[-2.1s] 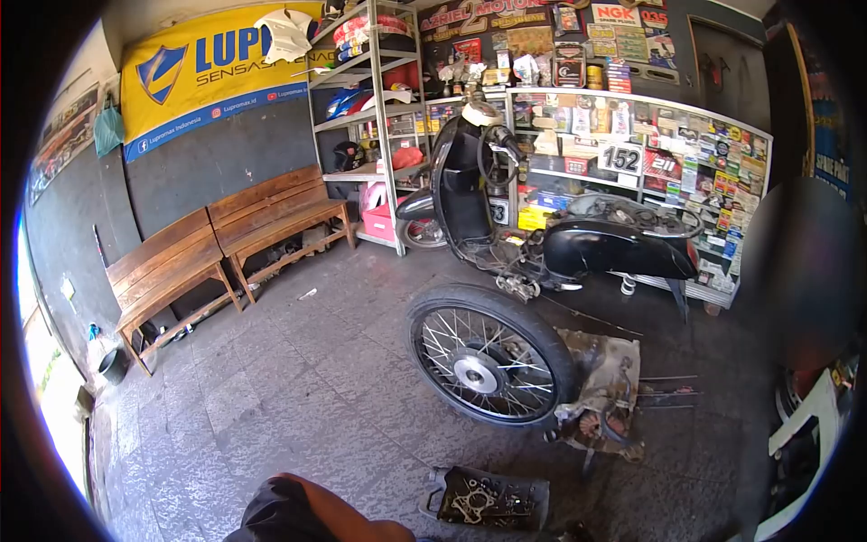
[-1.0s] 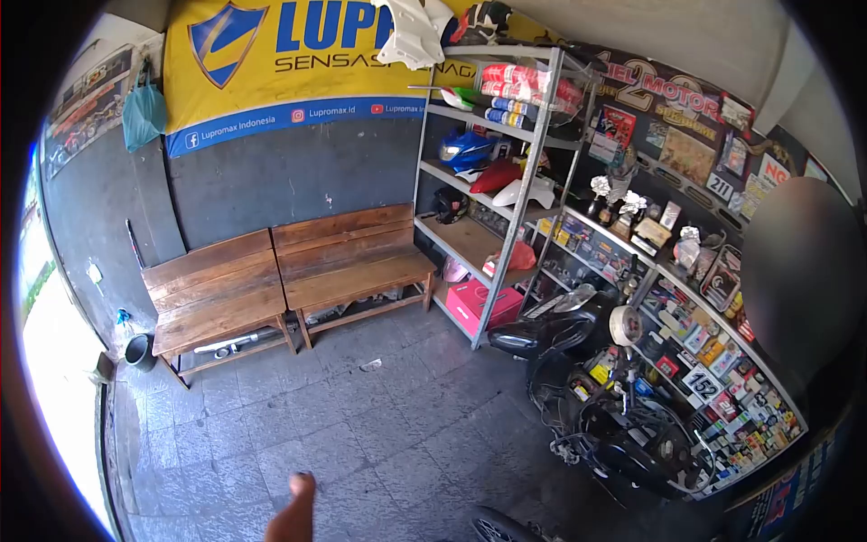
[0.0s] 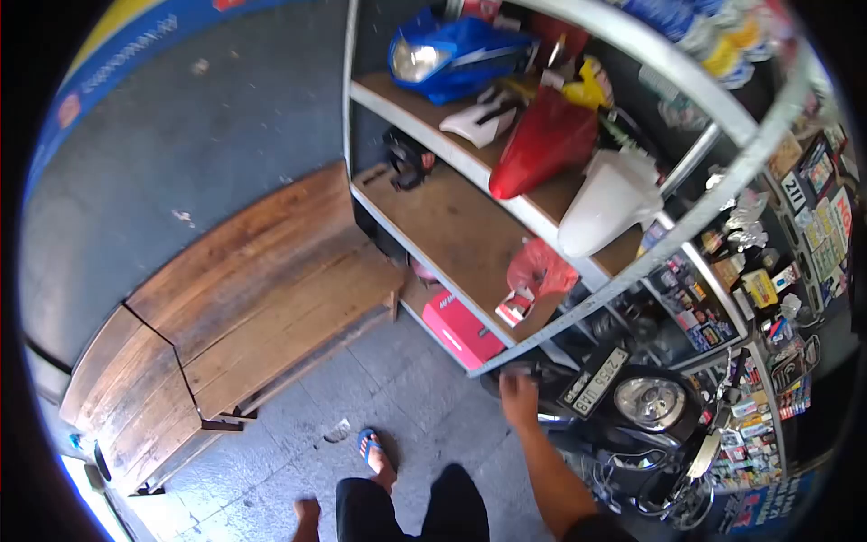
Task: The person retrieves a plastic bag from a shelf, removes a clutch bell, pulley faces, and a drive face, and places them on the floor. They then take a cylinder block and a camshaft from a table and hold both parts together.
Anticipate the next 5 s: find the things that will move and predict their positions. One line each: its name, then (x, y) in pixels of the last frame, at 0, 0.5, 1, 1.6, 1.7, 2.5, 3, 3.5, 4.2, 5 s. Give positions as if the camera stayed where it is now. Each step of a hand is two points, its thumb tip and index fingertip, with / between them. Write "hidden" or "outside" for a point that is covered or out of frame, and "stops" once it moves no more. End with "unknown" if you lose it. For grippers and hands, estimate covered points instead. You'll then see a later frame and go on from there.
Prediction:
red plastic bag: (542, 268) (542, 268) (521, 276) (511, 254) (501, 250) (515, 271) (479, 251) (408, 341) outside hidden
translucent white plastic bag: hidden hidden hidden (499, 269) (502, 262) (513, 277) (471, 264) (383, 339) outside hidden
left hand: (315, 495)/(314, 501) (381, 332)/(382, 337) (440, 312)/(440, 317) (480, 257)/(477, 258) (491, 256)/(483, 256) (502, 277)/(494, 276) (464, 265)/(464, 264) (377, 336)/(389, 329) outside outside
right hand: (506, 372)/(510, 371) (545, 281)/(550, 283) (543, 262)/(550, 262) (510, 273)/(513, 274) (519, 264)/(525, 262) (540, 264)/(545, 258) (489, 250)/(492, 243) (424, 350)/(441, 346) outside unknown

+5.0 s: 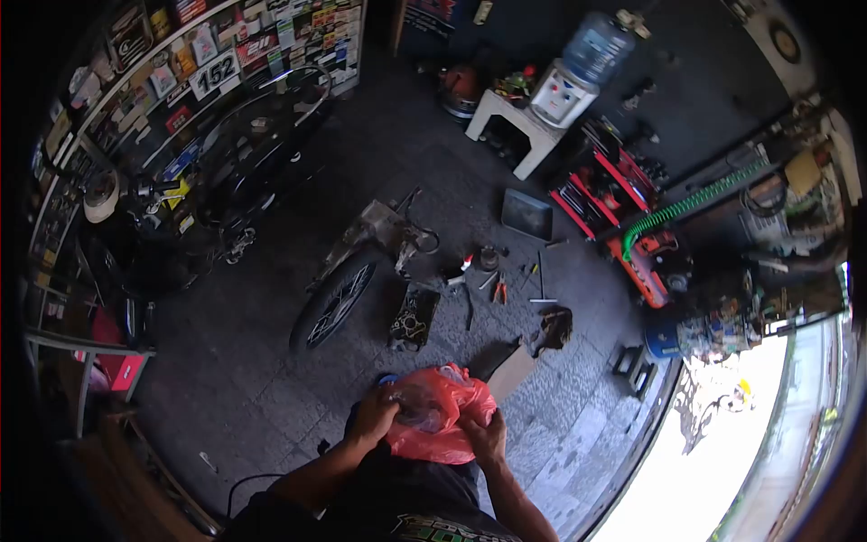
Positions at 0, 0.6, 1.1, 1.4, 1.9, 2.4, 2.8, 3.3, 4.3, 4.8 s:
red plastic bag: (439, 415) (409, 381) (394, 390) (398, 385) (396, 395) (402, 390) (402, 388) (404, 387) (403, 392) (392, 416)
translucent white plastic bag: (417, 406) (393, 390) (381, 395) (383, 390) (387, 391) (387, 390) (389, 383) (388, 386) (394, 394) (395, 389)
left hand: (393, 402)/(394, 391) (385, 389)/(383, 384) (374, 404)/(369, 399) (376, 395)/(369, 397) (419, 373)/(413, 369) (393, 390)/(384, 387) (373, 385)/(372, 386) (354, 395)/(354, 394) (411, 408)/(410, 410) (407, 399)/(400, 400)
right hand: (460, 414)/(476, 403) (413, 373)/(421, 361) (403, 385)/(397, 370) (410, 383)/(405, 371) (402, 366)/(397, 353) (406, 376)/(406, 375) (404, 366)/(403, 365) (424, 373)/(422, 372) (430, 390)/(428, 385) (416, 388)/(410, 384)

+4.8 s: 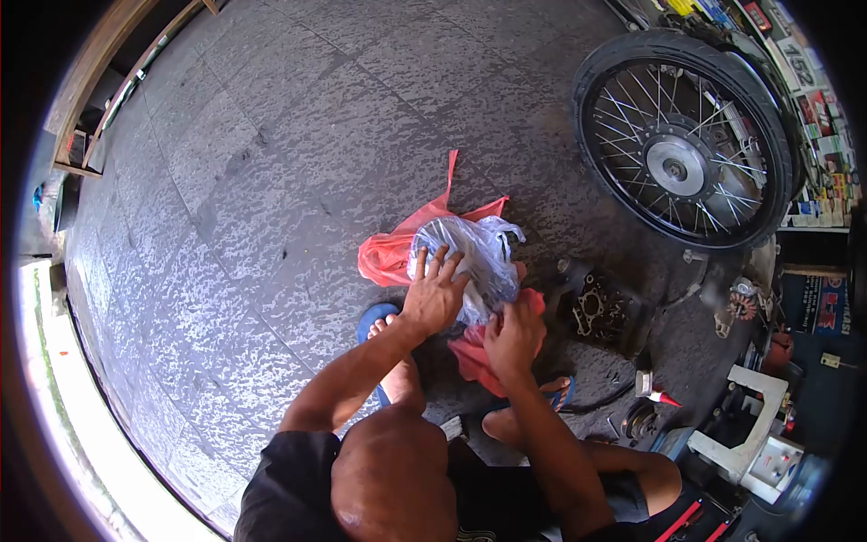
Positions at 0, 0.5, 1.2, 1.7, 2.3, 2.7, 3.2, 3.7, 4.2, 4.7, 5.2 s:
red plastic bag: (413, 251) (430, 203) stops
translucent white plastic bag: (474, 264) (454, 252) (459, 261) (454, 269) (441, 269) (439, 273) (442, 274) (448, 272) (451, 275) (441, 278) (452, 282)
perforated metal clutch bell: hidden hidden hidden hidden hidden hidden hidden (440, 245) (440, 245) (435, 244) (486, 220)
left hand: (461, 291)/(461, 272) (448, 305)/(446, 294) (438, 282)/(443, 267) (447, 280)/(426, 266) (413, 245)/(406, 247) (401, 257)/(398, 237) (399, 252)/(400, 242) (403, 266)/(398, 238) (431, 229)/(428, 221) (409, 227)/(400, 236) (396, 235)/(389, 237)
right hand: (489, 313)/(500, 301) (469, 290)/(469, 278) (454, 309)/(461, 294) (476, 314)/(492, 310) (455, 277)/(455, 267) (449, 275)/(448, 271) (452, 272)/(450, 267) (446, 315)/(445, 299) (448, 287)/(454, 280) (445, 272)/(449, 268) (508, 224)/(505, 226)

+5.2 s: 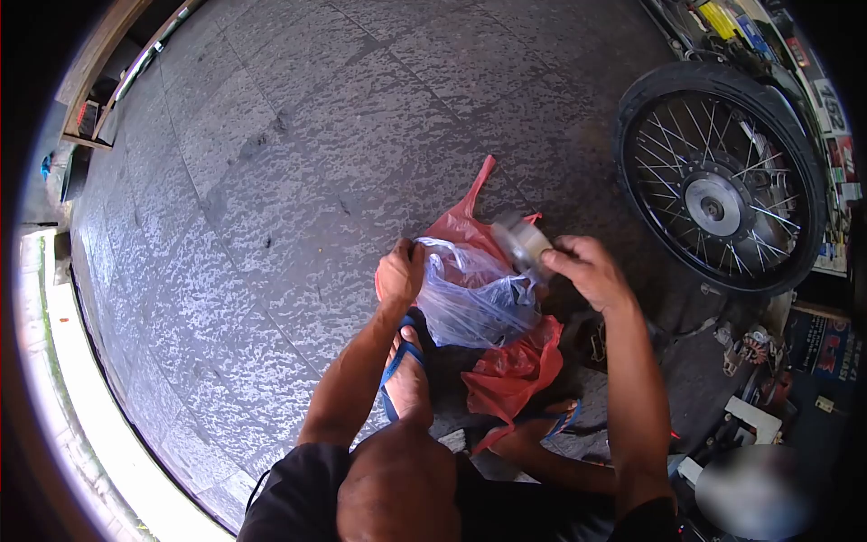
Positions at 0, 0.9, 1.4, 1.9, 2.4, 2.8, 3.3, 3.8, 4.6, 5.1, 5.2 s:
translucent white plastic bag: (471, 295) (468, 296) (477, 295) (479, 297) (480, 294) (485, 294) (479, 296) (474, 283) (508, 320) stops
perforated metal clutch bell: (524, 249) (568, 236) stops
dark round plate with holes: hidden hidden hidden (588, 290) (624, 263) stops
silver pulley face: hidden hidden hidden hidden hidden hidden hidden (480, 325) (532, 190) stops
finned silver drive face: hidden hidden hidden (502, 305) (502, 305) (502, 305) hidden hidden (553, 336) (573, 299) (568, 295)
left hand: (419, 243)/(410, 244) (490, 364)/(497, 355) (470, 318)/(471, 308) (471, 293)/(470, 286) (490, 364)/(498, 342) (486, 326)/(484, 320) (498, 325)/(510, 293) (486, 319)/(508, 302) (530, 165)/(534, 172) (535, 214)/(500, 180) (519, 261)/(498, 210)
right hand: (544, 252)/(539, 252) (493, 298)/(493, 287) (484, 327)/(495, 293) (624, 284)/(597, 267) (608, 251)/(643, 251) (616, 235)/(627, 243) (515, 309)/(522, 292) (521, 326)/(531, 307) (560, 348)/(574, 340) (576, 312)/(592, 311) (565, 305)/(582, 303)

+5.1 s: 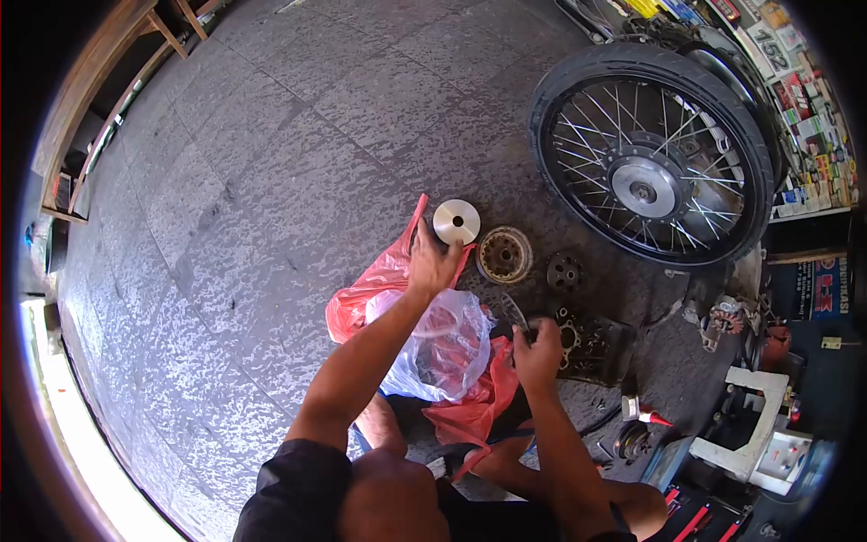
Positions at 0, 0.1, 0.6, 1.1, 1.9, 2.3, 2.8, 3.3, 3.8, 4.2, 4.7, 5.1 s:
red plastic bag: (377, 282) (377, 282) (435, 378) (427, 359) (411, 331) (356, 327) (336, 326) (339, 325) (349, 326) stops
translucent white plastic bag: (436, 344) (436, 344) (397, 341) (401, 354) (371, 351) (330, 335) (312, 338) (317, 335) (323, 334) stops
finned silver drive face: (512, 314) (506, 312) (479, 309) stops
left hand: (461, 241)/(425, 215) (454, 288)/(424, 244) (372, 321)/(365, 307) (384, 343)/(383, 326) (382, 345)/(386, 331) (334, 326)/(338, 317) (328, 333)/(335, 327) (333, 331)/(339, 325) (336, 332)/(342, 324) (337, 333)/(342, 326) (345, 340)/(346, 330) (346, 335)/(350, 327)
right hand: (517, 327)/(532, 322) (505, 322)/(521, 317) (459, 357)/(479, 336) (428, 359)/(434, 341) (385, 376)/(388, 350) (502, 284)/(513, 270) (515, 250)/(513, 253) (550, 247)/(539, 256) (537, 259)/(529, 253) (515, 253)/(509, 248) (494, 281)/(492, 271) (493, 277)/(496, 270)

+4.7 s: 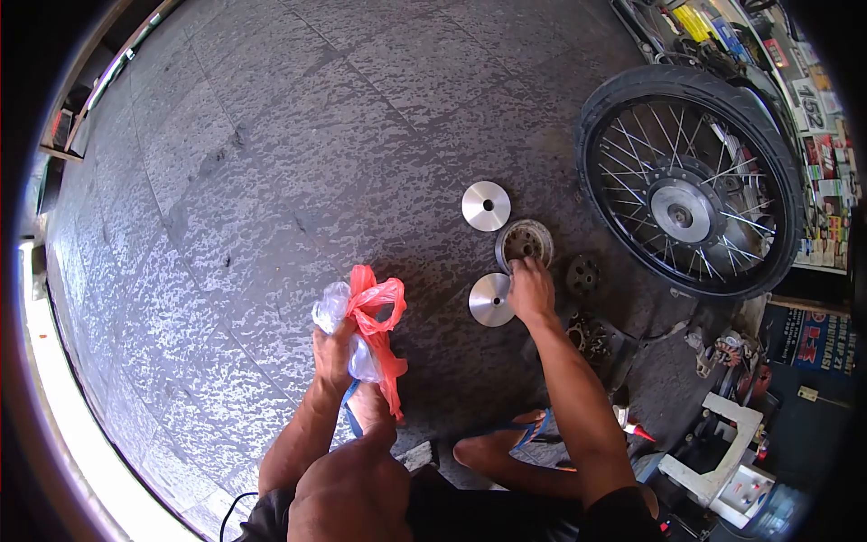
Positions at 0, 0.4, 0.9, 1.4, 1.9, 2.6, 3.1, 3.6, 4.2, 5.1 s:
red plastic bag: (377, 317) (383, 318) (368, 319) (368, 329) (425, 340) (446, 376) (449, 373) (447, 390) (472, 388) (561, 411)
translucent white plastic bag: (343, 322) (347, 322) (332, 319) (329, 320) (380, 341) (423, 396) (430, 408) (432, 423) (445, 411) (514, 452)
left hand: (355, 319)/(356, 307) (358, 313)/(362, 305) (343, 314)/(346, 304) (337, 305)/(351, 295) (388, 350)/(383, 336) (346, 317)/(318, 302) (241, 256)/(240, 253) (442, 384)/(441, 369) (430, 325)/(435, 318) (558, 402)/(553, 396)
right hand: (517, 274)/(516, 263) (517, 270)/(521, 263) (519, 272)/(523, 269) (443, 326)/(470, 299) (401, 349)/(407, 333) (421, 377)/(430, 371) (429, 383)/(439, 379) (431, 397)/(443, 385) (454, 390)/(459, 388) (556, 434)/(562, 425)

